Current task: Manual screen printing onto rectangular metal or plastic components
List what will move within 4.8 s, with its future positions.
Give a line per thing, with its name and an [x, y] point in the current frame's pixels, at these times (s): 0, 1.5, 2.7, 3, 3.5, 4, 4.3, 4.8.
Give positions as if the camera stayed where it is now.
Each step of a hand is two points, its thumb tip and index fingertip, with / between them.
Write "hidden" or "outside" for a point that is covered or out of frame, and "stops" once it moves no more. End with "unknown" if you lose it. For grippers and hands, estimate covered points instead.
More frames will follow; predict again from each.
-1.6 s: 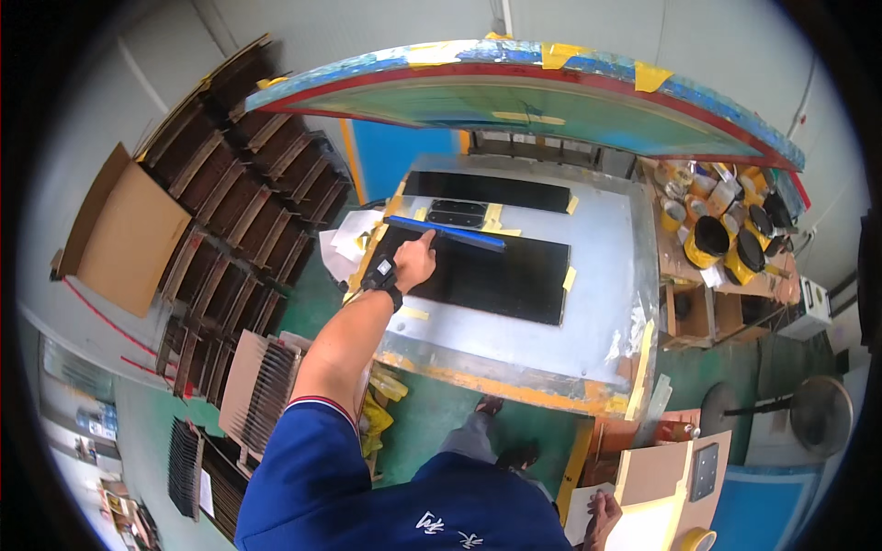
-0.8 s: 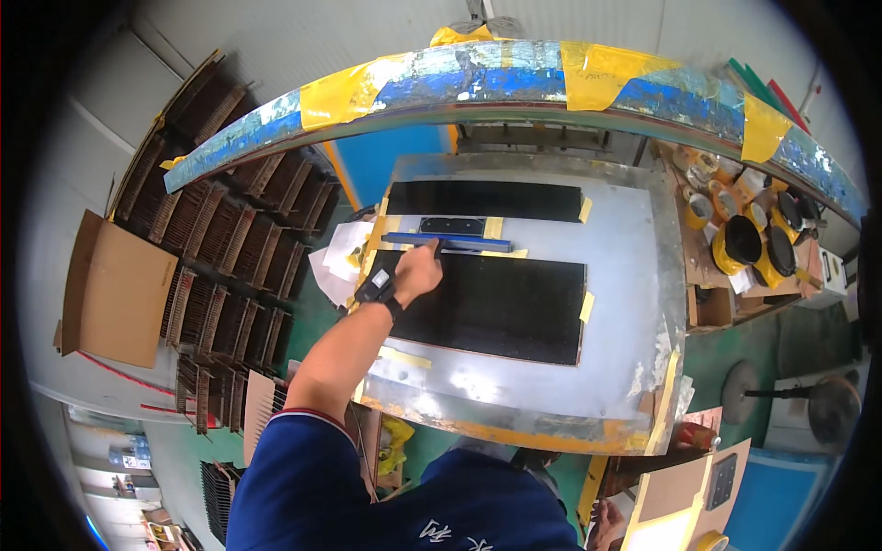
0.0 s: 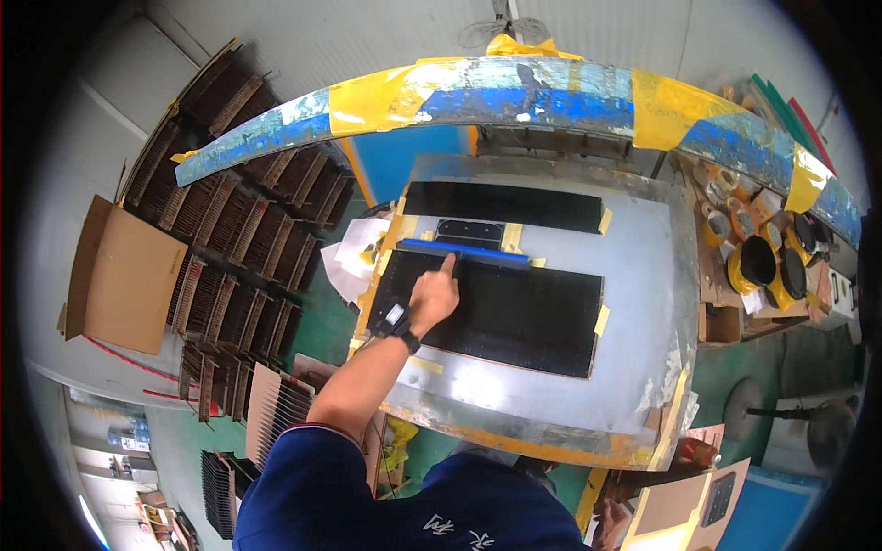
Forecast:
blue hand roller: [462, 252] outside outside hidden hidden hidden hidden hidden
yellow-taped printing screen frame: [524, 107] [524, 107] [524, 107] [524, 107] [524, 107] [524, 107] [524, 107] [477, 255]
left hand: [452, 282]/[451, 259] outside [394, 324]/[393, 307] [424, 279]/[420, 262] [435, 268]/[432, 253] [431, 281]/[429, 267] [406, 287]/[396, 266] [350, 371]/[354, 354]
right hand: [606, 502]/[601, 506] outside [609, 530]/[613, 522] [576, 459]/[578, 449] [535, 281]/[531, 267] [519, 247]/[506, 227] [593, 264]/[575, 230] [523, 374]/[557, 342]

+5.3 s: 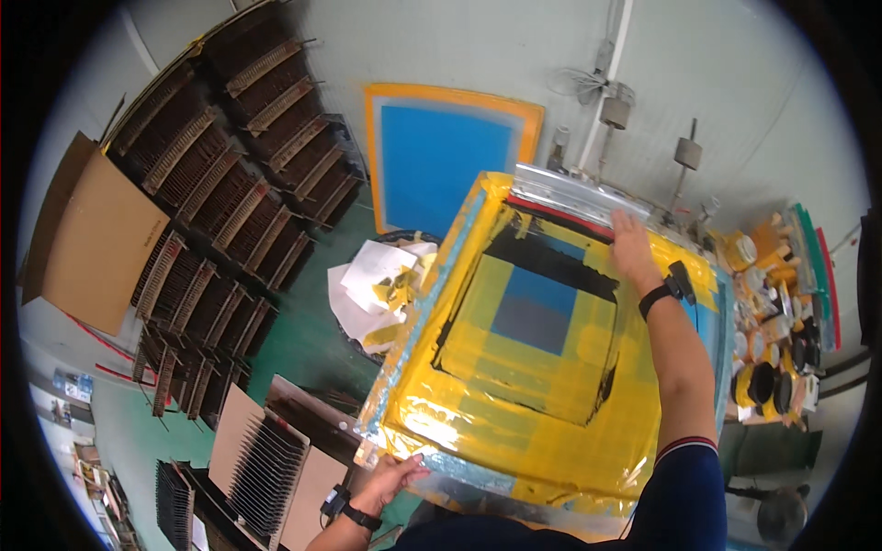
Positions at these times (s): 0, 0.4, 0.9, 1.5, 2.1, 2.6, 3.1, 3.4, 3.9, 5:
yellow-taped printing screen frame: [544, 344] [538, 346] [556, 347] [559, 349] [559, 349] [559, 349] [559, 349] [551, 338] [557, 349] [557, 253]
aluminium squeegee with red blade: [576, 202] [555, 237] [525, 382] [513, 402] [525, 346] [545, 282] [566, 222] [575, 197] [588, 174] [588, 174]
left hand: [417, 458]/[420, 454] [410, 464]/[413, 460] [414, 471]/[405, 469] [441, 370]/[458, 359] [460, 322]/[477, 316] [478, 264]/[495, 258] [388, 351]/[383, 318] [351, 411]/[344, 393] [353, 389]/[357, 391] [469, 299]/[470, 295]
right hand: [614, 245]/[617, 211] [585, 247]/[576, 234] [553, 384]/[543, 372] [558, 418]/[557, 410] [573, 369]/[572, 366] [585, 302]/[581, 300] [597, 248]/[591, 233] [609, 202]/[616, 178] [637, 462]/[654, 440] unknown

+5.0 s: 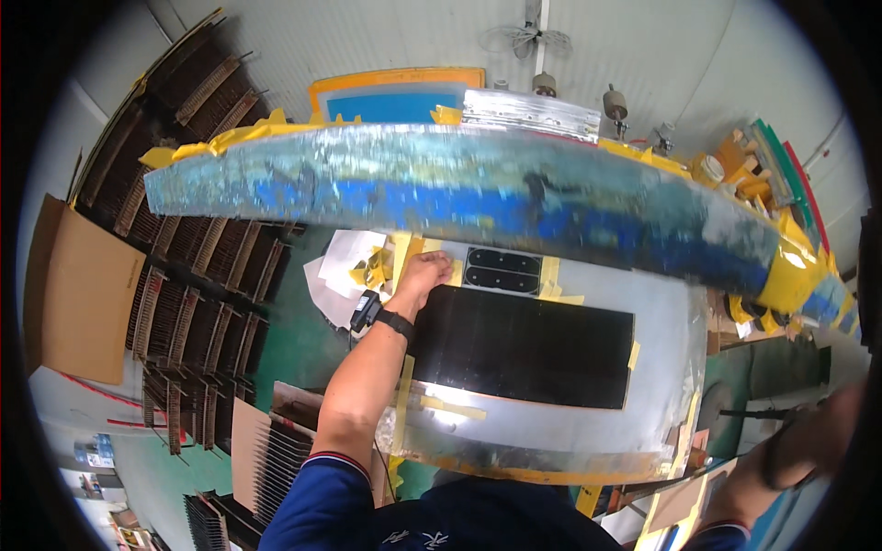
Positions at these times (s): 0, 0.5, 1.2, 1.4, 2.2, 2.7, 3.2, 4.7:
yellow-taped printing screen frame: [517, 193] [620, 152] stops
small black rectangular panel: [502, 270] [498, 282] [491, 304] [458, 362] [387, 530] outside [294, 545] [286, 524]
left hand: [447, 260]/[448, 256] [446, 250]/[447, 247] [436, 300]/[441, 288] [394, 364]/[398, 345] [356, 546]/[354, 532] outside outside/[270, 542] [260, 523]/[251, 514]
right hand: [849, 368]/[860, 324] [591, 282]/[575, 281] [556, 313]/[548, 304] [532, 373]/[523, 352] [426, 507]/[420, 499] outside/[355, 545] outside/[329, 540] outside/[330, 541]

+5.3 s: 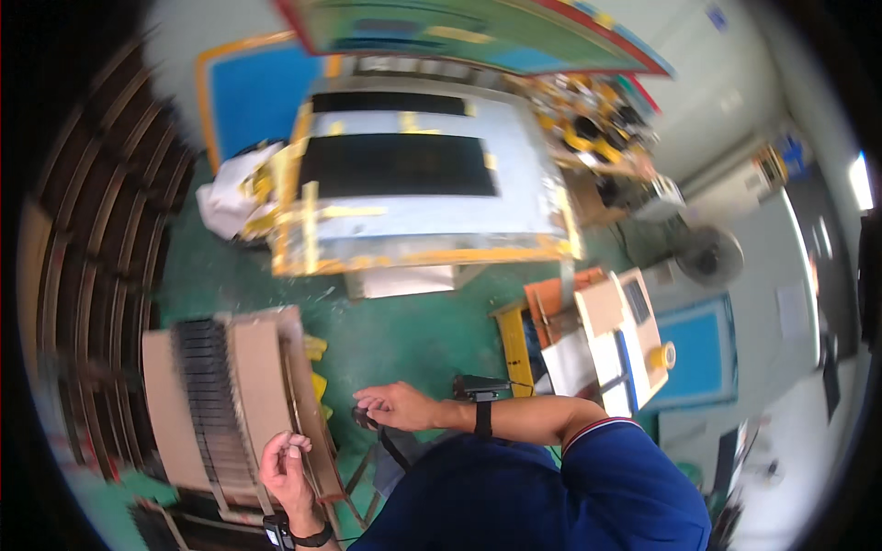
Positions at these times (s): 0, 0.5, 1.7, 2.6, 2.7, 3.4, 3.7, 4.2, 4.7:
small black rectangular panel: [637, 300] [652, 298] [630, 235] [398, 137] [396, 134] [402, 133] [401, 133] [384, 131] [370, 113]
left hand: [292, 449]/[285, 437] [484, 344]/[482, 331] [545, 262]/[546, 266] [368, 196]/[372, 195] [367, 193]/[371, 193] [361, 159]/[362, 161] [363, 164]/[368, 165] [346, 160]/[349, 161] [327, 147]/[328, 131]
right hand: [375, 413]/[360, 394] [620, 321]/[632, 310] [593, 291]/[600, 244] [449, 193]/[436, 148] [446, 190]/[433, 145] [414, 169]/[413, 175] [410, 158]/[409, 152] [417, 171]/[411, 133] [397, 151]/[397, 124]

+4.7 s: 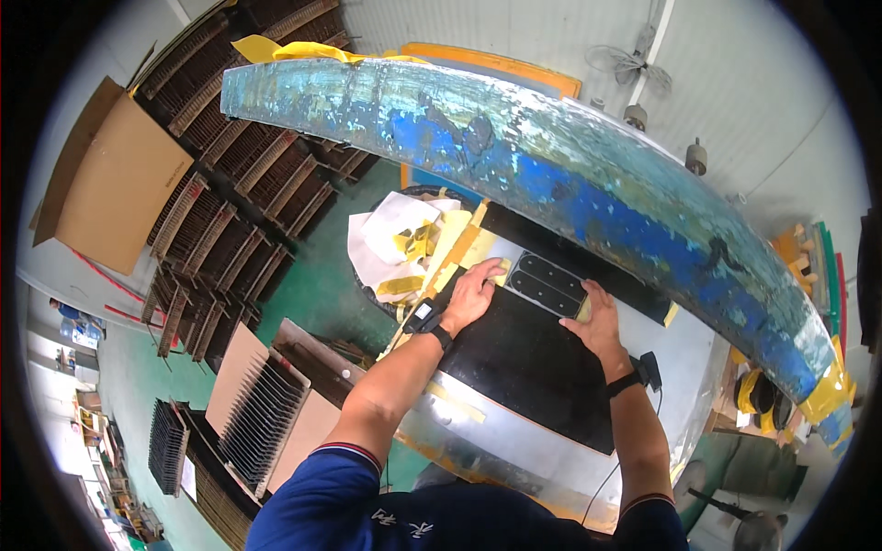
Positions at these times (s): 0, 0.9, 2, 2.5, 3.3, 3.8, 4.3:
left hand: [487, 283]/[496, 264] [491, 307]/[489, 290] [496, 315]/[495, 295] [479, 368]/[480, 340] [523, 537]/[541, 532] outside outside
right hand: [564, 322]/[584, 286] [571, 319]/[590, 294] [564, 329]/[576, 309] [575, 364]/[586, 339] outside outside outside

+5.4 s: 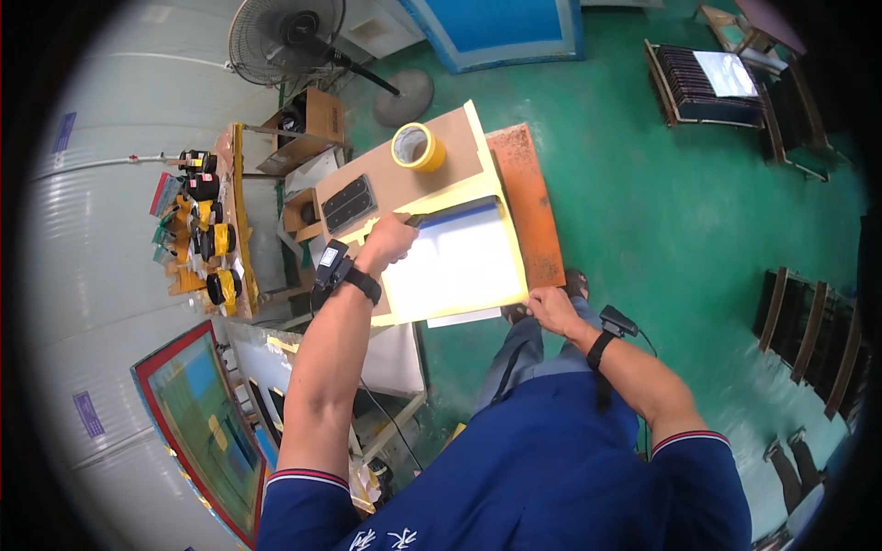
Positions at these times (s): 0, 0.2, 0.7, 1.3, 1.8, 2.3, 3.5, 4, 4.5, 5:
blue hand roller: [449, 214] [453, 281] [456, 282] [421, 331] [260, 442] [261, 460] [262, 444] stops
left hand: [416, 240]/[414, 230] [433, 302]/[426, 281] [436, 307]/[426, 286] [402, 369]/[395, 345] [300, 447]/[296, 433] [279, 468]/[278, 465] [284, 448]/[285, 444] [288, 450]/[287, 446] stops
right hand: [527, 300]/[532, 308] [530, 300]/[535, 310] [530, 302]/[534, 312] [515, 306]/[520, 312] [548, 320]/[560, 328] [458, 327]/[467, 330] [421, 345]/[432, 346] [418, 348]/[430, 351] [408, 349]/[417, 353] [415, 355]/[425, 357]

